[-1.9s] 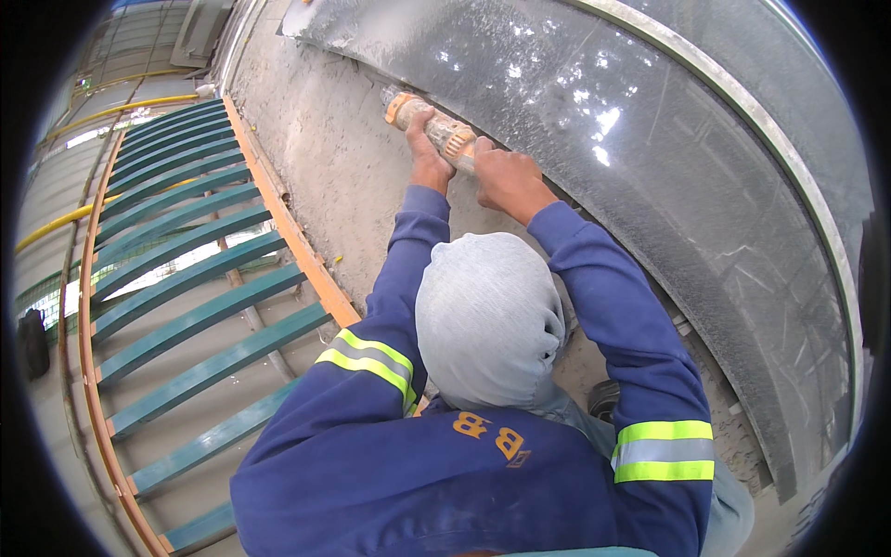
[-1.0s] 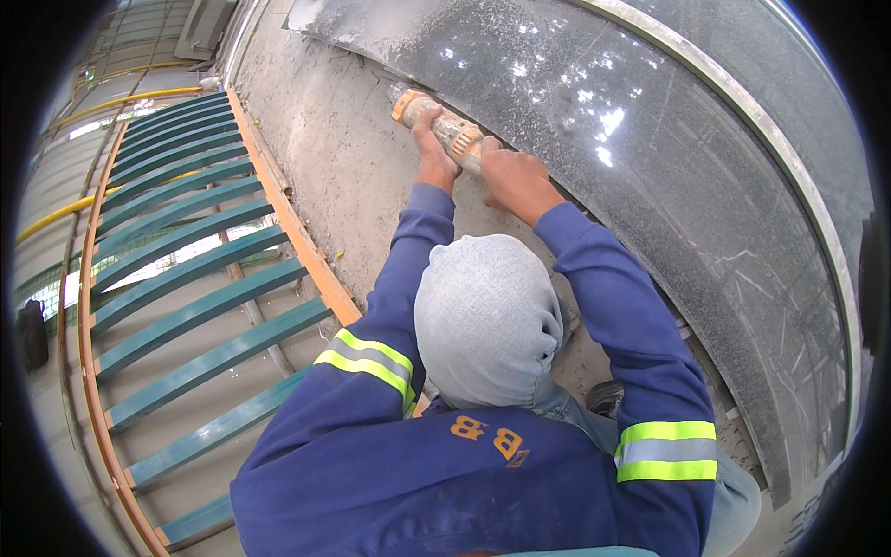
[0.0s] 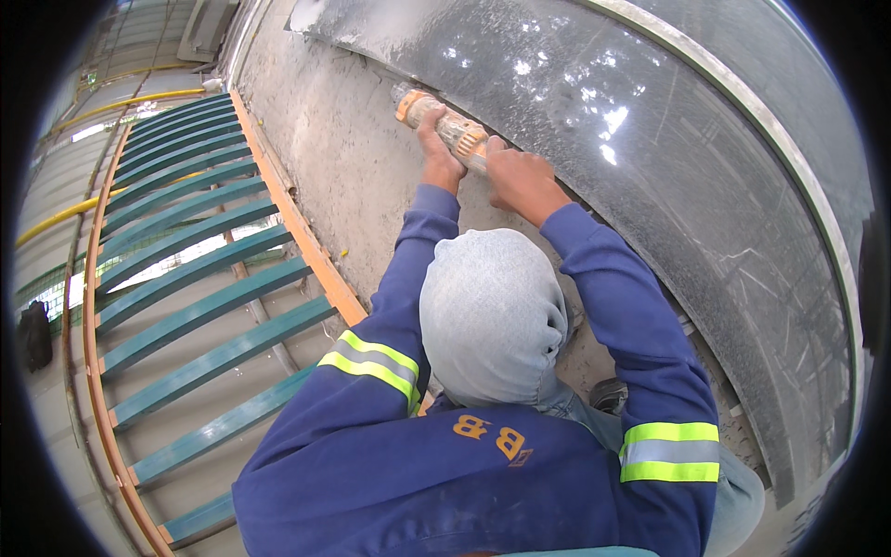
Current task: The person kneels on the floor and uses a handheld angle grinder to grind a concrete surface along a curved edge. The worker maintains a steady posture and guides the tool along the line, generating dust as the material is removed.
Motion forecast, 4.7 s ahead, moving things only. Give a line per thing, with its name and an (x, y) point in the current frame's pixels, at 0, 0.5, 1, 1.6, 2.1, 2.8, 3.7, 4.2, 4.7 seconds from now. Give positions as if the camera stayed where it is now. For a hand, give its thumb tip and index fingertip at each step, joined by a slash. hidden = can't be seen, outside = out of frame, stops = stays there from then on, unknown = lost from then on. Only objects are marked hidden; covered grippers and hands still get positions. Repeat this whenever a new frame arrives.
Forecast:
orange and gray angle grinder: (450, 127) (454, 129) (448, 126) (458, 135) (452, 128) (454, 131) (461, 137) (450, 128) (464, 137)
right hand: (503, 187)/(503, 158) (515, 195)/(516, 166) (502, 187)/(503, 157) (518, 203)/(521, 174) (507, 189)/(507, 159) (512, 196)/(517, 166) (515, 209)/(525, 174) (507, 190)/(507, 158) (516, 207)/(528, 175)

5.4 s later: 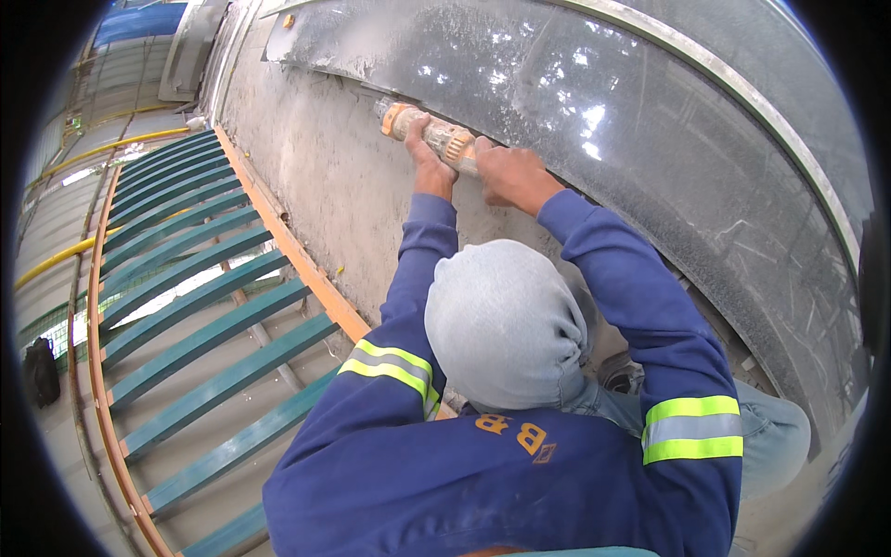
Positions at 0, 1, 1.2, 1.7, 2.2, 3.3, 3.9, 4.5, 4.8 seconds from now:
orange and gray angle grinder: (436, 134) (431, 132) (435, 134) (450, 143) (434, 135) (437, 134) (452, 143) (443, 138) (456, 143)
left hand: (424, 116)/(436, 115) (423, 115)/(432, 115) (423, 116)/(434, 117) (433, 126)/(449, 127) (421, 116)/(434, 118) (424, 117)/(439, 119) (437, 124)/(451, 124) (430, 120)/(444, 120) (440, 125)/(454, 125)
right hand: (498, 189)/(495, 158) (488, 184)/(487, 153) (492, 187)/(490, 155) (515, 197)/(510, 169) (492, 187)/(489, 157) (497, 185)/(493, 157) (519, 198)/(514, 169) (505, 191)/(501, 162) (524, 201)/(519, 173)

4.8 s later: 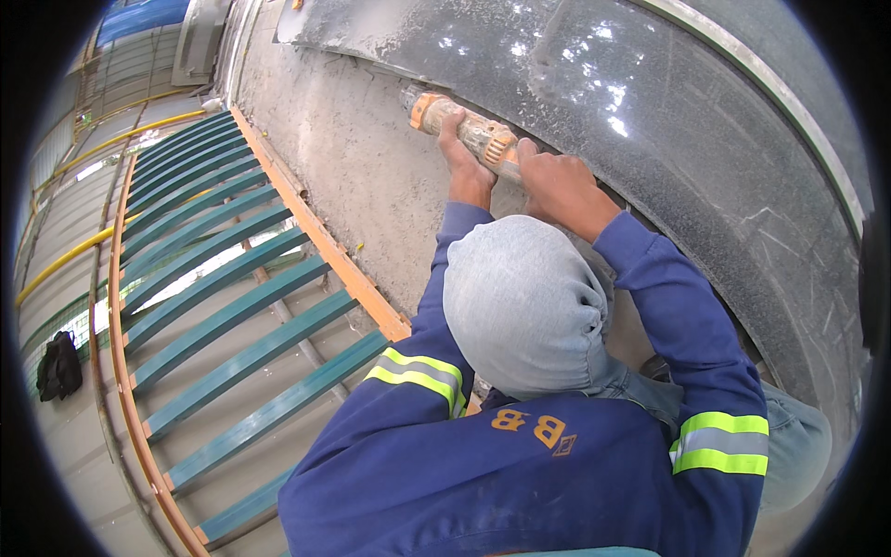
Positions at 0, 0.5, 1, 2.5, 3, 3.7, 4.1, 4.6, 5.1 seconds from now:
right hand: (539, 190)/(535, 163) (524, 185)/(520, 152) (526, 189)/(525, 156) (537, 194)/(535, 161) (519, 180)/(520, 149) (540, 194)/(537, 162) (525, 184)/(524, 152) (546, 195)/(545, 166) (524, 184)/(523, 149)

